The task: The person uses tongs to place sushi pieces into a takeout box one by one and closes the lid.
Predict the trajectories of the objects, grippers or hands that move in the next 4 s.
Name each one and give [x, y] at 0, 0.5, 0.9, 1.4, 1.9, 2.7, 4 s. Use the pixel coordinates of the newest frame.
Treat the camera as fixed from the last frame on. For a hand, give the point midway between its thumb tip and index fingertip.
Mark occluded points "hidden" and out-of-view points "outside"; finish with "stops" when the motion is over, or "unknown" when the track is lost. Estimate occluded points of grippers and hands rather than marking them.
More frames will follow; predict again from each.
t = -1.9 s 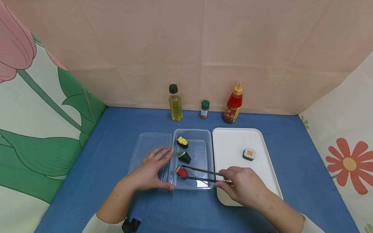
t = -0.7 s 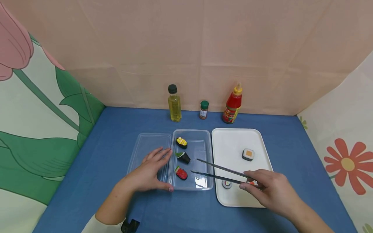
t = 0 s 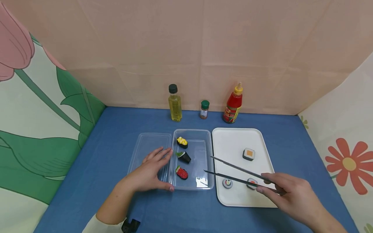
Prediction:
metal tongs: [242, 175] [254, 179] [262, 186] [264, 192] [264, 192] [261, 183] [250, 153]
small round sushi roll with multicolored filling: [227, 183] [227, 183] [227, 183] [227, 183] [227, 182] [225, 174] [216, 147]
right hand: [256, 185] [268, 190] [277, 196] [277, 200] [275, 199] [273, 191] [263, 161]

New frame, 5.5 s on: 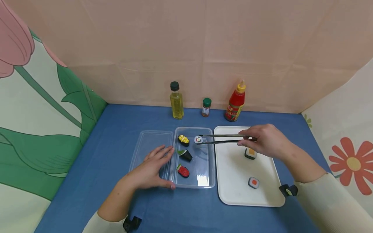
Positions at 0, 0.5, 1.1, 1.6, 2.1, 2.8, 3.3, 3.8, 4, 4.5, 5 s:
metal tongs: [227, 138] [222, 136] [215, 134] [215, 134] [221, 134] [241, 135] [254, 141] [264, 150] [268, 153] [279, 162] [289, 173]
right hand: [236, 142] [228, 138] [222, 135] [221, 134] [228, 134] [250, 138] [265, 145] [274, 154] [279, 158] [291, 167] [300, 178]

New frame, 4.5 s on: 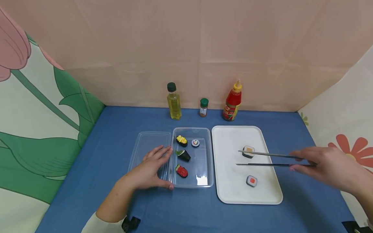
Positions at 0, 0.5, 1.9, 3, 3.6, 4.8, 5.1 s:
metal tongs: [275, 160] [286, 170] [288, 180] [278, 165] [271, 155] [251, 142] [241, 140]
sushi roll with red center: [252, 181] [252, 181] [251, 180] [241, 167] [235, 159] [216, 148] [209, 148]
right hand: [288, 165] [297, 175] [300, 185] [291, 169] [282, 159] [262, 144] [252, 143]

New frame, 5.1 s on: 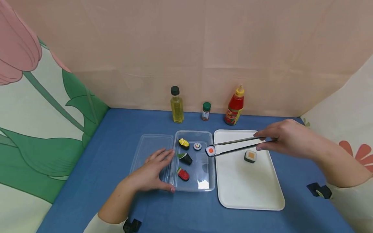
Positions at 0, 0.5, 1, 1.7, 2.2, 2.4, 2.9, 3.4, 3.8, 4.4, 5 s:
metal tongs: [242, 144] [229, 145] [221, 145] [215, 145] [219, 144] [222, 143] [228, 146] [236, 151] [244, 156] [257, 157] [269, 161]
sushi roll with red center: [210, 151] [201, 154] [199, 157] stops
right hand: [253, 146] [238, 145] [226, 144] [219, 144] [224, 144] [227, 144] [235, 147] [244, 153] [254, 160] [270, 162] [282, 169]

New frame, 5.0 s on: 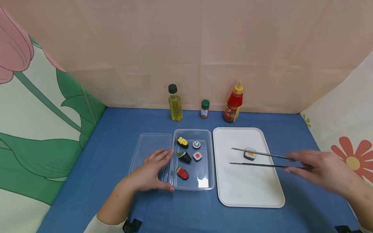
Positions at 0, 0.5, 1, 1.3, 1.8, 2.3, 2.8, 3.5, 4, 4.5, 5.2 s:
metal tongs: [269, 160] [280, 160] [286, 159] [286, 160] [286, 160] [286, 160] [284, 159] [276, 156] [270, 154] [259, 153] [238, 155]
square sushi roll with orange center: [250, 154] [250, 154] [250, 154] [250, 154] [250, 154] [250, 154] [246, 154] [238, 153] [231, 153] [220, 154] [203, 161]
right hand: [282, 168] [293, 169] [299, 167] [300, 168] [299, 166] [299, 167] [297, 166] [291, 163] [284, 161] [271, 158] [248, 157]

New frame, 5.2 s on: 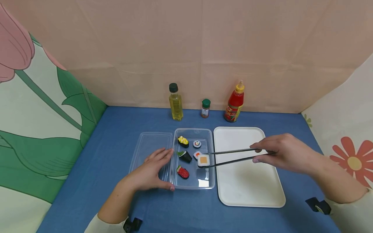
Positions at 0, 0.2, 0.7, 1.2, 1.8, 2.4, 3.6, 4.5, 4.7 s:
metal tongs: [238, 155] [232, 158] [225, 158] [218, 159] [216, 158] [223, 156] [244, 157] [273, 156] [281, 158]
square sushi roll with orange center: [203, 161] [200, 165] [197, 169] stops
right hand: [249, 157] [243, 158] [233, 157] [225, 157] [222, 156] [231, 155] [257, 162] [286, 166] [294, 167]

